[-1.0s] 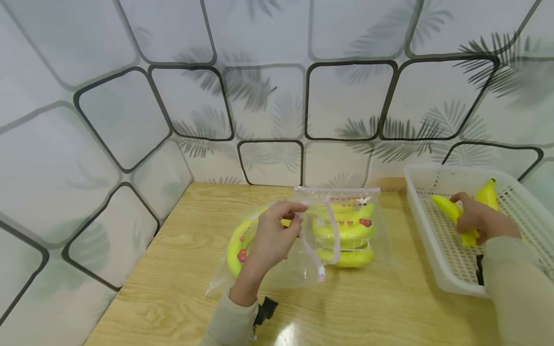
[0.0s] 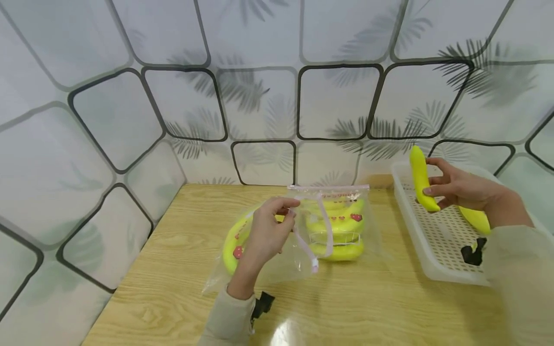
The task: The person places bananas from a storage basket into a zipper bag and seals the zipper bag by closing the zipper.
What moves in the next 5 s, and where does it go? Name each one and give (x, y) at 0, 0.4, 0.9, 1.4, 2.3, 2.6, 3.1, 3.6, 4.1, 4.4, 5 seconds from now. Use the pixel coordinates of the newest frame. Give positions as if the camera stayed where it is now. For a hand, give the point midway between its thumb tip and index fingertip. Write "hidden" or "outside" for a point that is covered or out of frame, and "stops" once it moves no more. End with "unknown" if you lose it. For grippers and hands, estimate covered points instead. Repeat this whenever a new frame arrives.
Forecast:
yellow banana: (421, 179) (399, 168) (356, 210) (340, 226) (326, 226) (326, 227) (327, 226) (319, 228) (312, 231) (301, 214) (253, 215)
clear zipper bag with pink print: (264, 244) (264, 245) (262, 244) (265, 246) (269, 248) (269, 248) (272, 248) (271, 248) (271, 248) (272, 233) (246, 223)
left hand: (298, 209) (297, 208) (296, 207) (297, 208) (302, 210) (305, 211) (306, 211) (305, 210) (296, 206) (274, 188) (214, 165)
right hand: (420, 175) (396, 166) (353, 201) (335, 216) (331, 230) (331, 231) (331, 227) (327, 227) (329, 229) (318, 209) (267, 161)

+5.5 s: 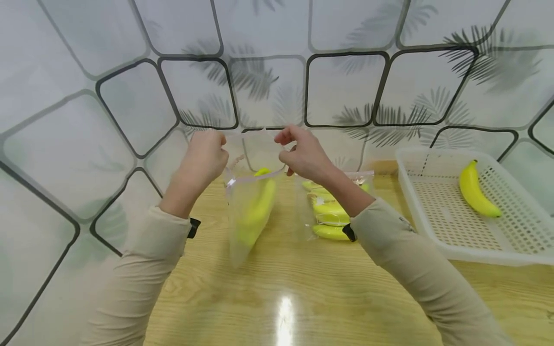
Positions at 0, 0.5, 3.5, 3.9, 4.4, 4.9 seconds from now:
yellow banana: (474, 192) (474, 192) hidden (448, 177) (443, 158) (407, 163)
clear zipper bag with pink print: (255, 204) (257, 208) (283, 220) stops
left hand: (216, 152) (244, 159) (299, 189) (298, 187) (301, 187) (304, 190)
right hand: (280, 150) (303, 171) unknown

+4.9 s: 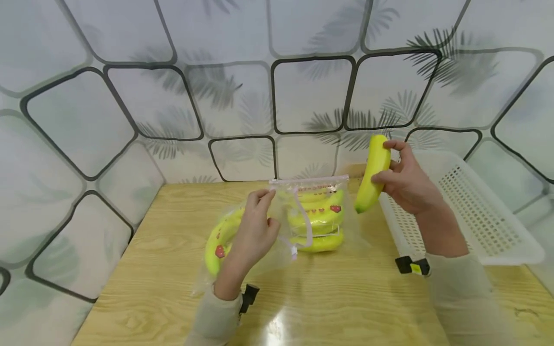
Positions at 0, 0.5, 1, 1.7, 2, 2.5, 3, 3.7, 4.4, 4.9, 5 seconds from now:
yellow banana: (375, 174) (332, 205) (315, 210) (315, 213) (313, 216) (310, 220) (308, 223) (306, 225) (304, 227) (301, 229) (300, 231)
right hand: (378, 160) (337, 197) (318, 207) (314, 205) (311, 207) (310, 214) stops

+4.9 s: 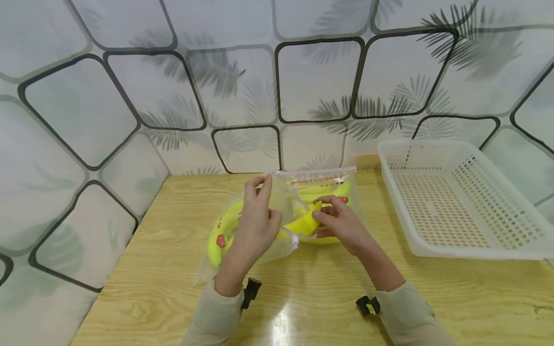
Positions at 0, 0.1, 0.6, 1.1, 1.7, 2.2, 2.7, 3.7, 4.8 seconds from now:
yellow banana: (306, 222) (305, 223) (294, 221) (273, 213) (248, 211) (247, 211) (249, 211) (247, 212) hidden
clear zipper bag with pink print: (252, 232) (251, 232) (251, 226) (254, 212) (236, 211) (232, 207) (234, 207) (234, 210) (241, 202)
left hand: (270, 192) (270, 191) (257, 187) (244, 172) (217, 161) (202, 156) (206, 157) (205, 161) (217, 156)
right hand: (313, 208) (312, 208) (300, 202) (291, 192) (267, 166) (255, 154) (254, 158) (260, 166) (223, 216)

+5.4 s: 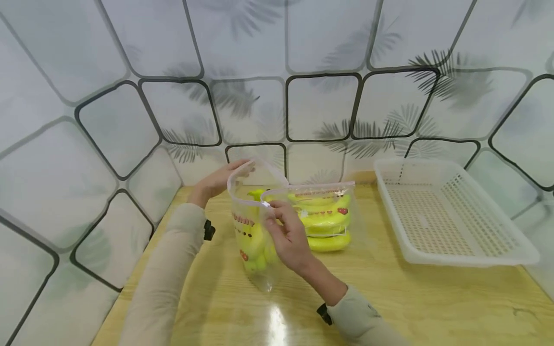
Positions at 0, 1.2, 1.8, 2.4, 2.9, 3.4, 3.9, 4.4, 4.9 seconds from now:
clear zipper bag with pink print: (259, 229) (309, 235) (311, 223) stops
left hand: (253, 164) (250, 204) (255, 196) (256, 190) (256, 183) (252, 182) (259, 182) (298, 179) (365, 187)
right hand: (267, 220) (364, 194) (367, 189) (364, 188) (369, 184) (368, 188) (373, 187) stops

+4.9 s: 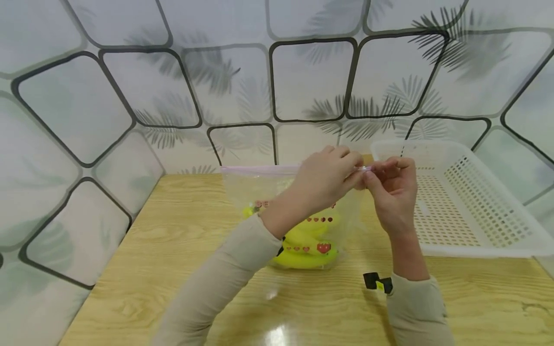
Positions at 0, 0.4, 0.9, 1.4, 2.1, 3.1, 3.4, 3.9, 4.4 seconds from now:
left hand: (360, 172) (355, 173) (352, 175) (340, 175) (335, 176) (312, 176) (305, 175) (290, 176) (275, 177)
right hand: (372, 170) (367, 164) (361, 173) (359, 174) (356, 174) (361, 171) stops

